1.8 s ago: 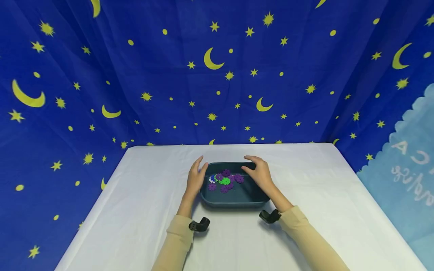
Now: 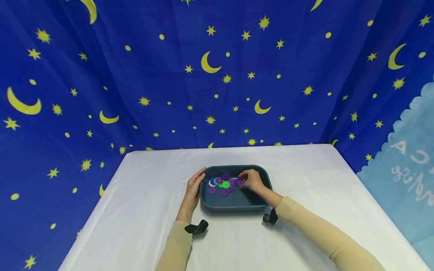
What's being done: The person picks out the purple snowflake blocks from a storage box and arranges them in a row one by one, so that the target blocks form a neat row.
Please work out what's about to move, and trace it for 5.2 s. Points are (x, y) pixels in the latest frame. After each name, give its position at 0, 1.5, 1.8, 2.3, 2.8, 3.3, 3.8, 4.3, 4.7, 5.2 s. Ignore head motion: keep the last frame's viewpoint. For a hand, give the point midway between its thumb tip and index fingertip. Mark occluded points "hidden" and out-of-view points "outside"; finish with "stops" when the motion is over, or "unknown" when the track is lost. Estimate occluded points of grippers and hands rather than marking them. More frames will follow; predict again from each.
purple snowflake block: (239, 183) (252, 167) (262, 165) (270, 169) (273, 177) (273, 180) stops
right hand: (238, 184) (250, 166) (260, 165) (270, 168) (271, 176) (272, 180) (272, 171) (257, 162) (240, 167) (235, 175)

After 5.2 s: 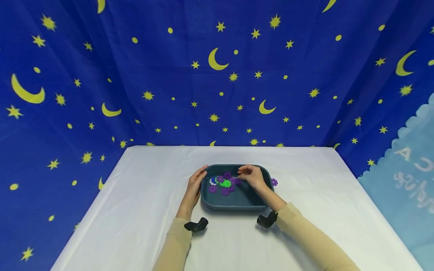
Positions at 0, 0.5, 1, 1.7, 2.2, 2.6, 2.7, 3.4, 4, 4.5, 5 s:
purple snowflake block: (239, 181) (239, 181) (238, 182) (238, 179) (241, 174) (256, 169) (261, 168) (279, 176) (282, 180) stops
right hand: (237, 174) (237, 180) (237, 183) (236, 178) (240, 173) (254, 169) (260, 168) (278, 176) (281, 182) (279, 171) (261, 167)

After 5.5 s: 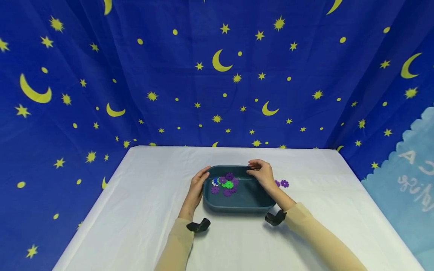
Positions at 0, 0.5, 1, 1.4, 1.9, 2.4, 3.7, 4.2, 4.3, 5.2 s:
purple snowflake block: (235, 182) (235, 182) (235, 182) (235, 183) (235, 182) (236, 179) (287, 172) (292, 181) (293, 181) hidden
right hand: (247, 167) (234, 175) (233, 182) (232, 183) (232, 182) (234, 177) (285, 172) (292, 181) (292, 182) (282, 170)

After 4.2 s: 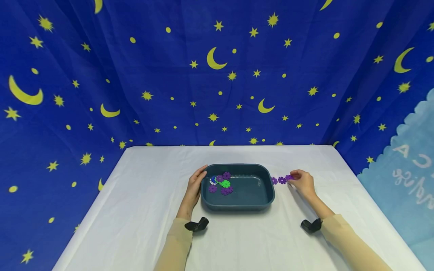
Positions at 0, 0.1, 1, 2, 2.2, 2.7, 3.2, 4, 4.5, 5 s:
purple snowflake block: (227, 175) (227, 175) (227, 175) (227, 175) (227, 175) (227, 175) (228, 182) (230, 181) (243, 171) (265, 164)
right hand: (289, 177) (289, 178) (279, 167) (240, 171) (234, 174) (225, 176) (227, 181) (227, 181) (239, 170) (260, 164)

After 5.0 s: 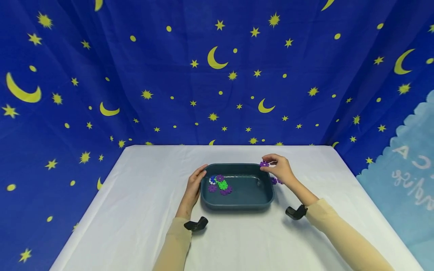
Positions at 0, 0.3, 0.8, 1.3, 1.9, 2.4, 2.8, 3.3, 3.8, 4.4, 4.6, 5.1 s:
purple snowflake block: (264, 164) (274, 166) (291, 172) (297, 178) stops
right hand: (260, 164) (271, 166) (287, 171) (294, 177) (295, 172) (279, 165) (259, 165) (235, 166) (218, 172) (218, 179) stops

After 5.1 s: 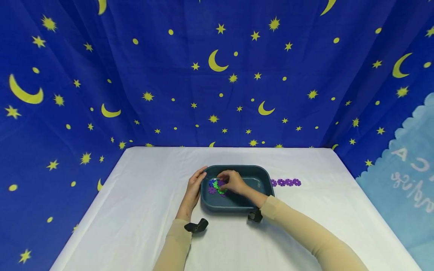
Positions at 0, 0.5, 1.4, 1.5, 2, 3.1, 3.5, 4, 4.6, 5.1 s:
purple snowflake block: (221, 183) (227, 176) (266, 169) (272, 169) (295, 172) (306, 180) stops
right hand: (216, 183) (223, 177) (261, 169) (268, 168) (291, 172) (303, 180) (303, 175) (278, 167) (248, 172) (231, 180)

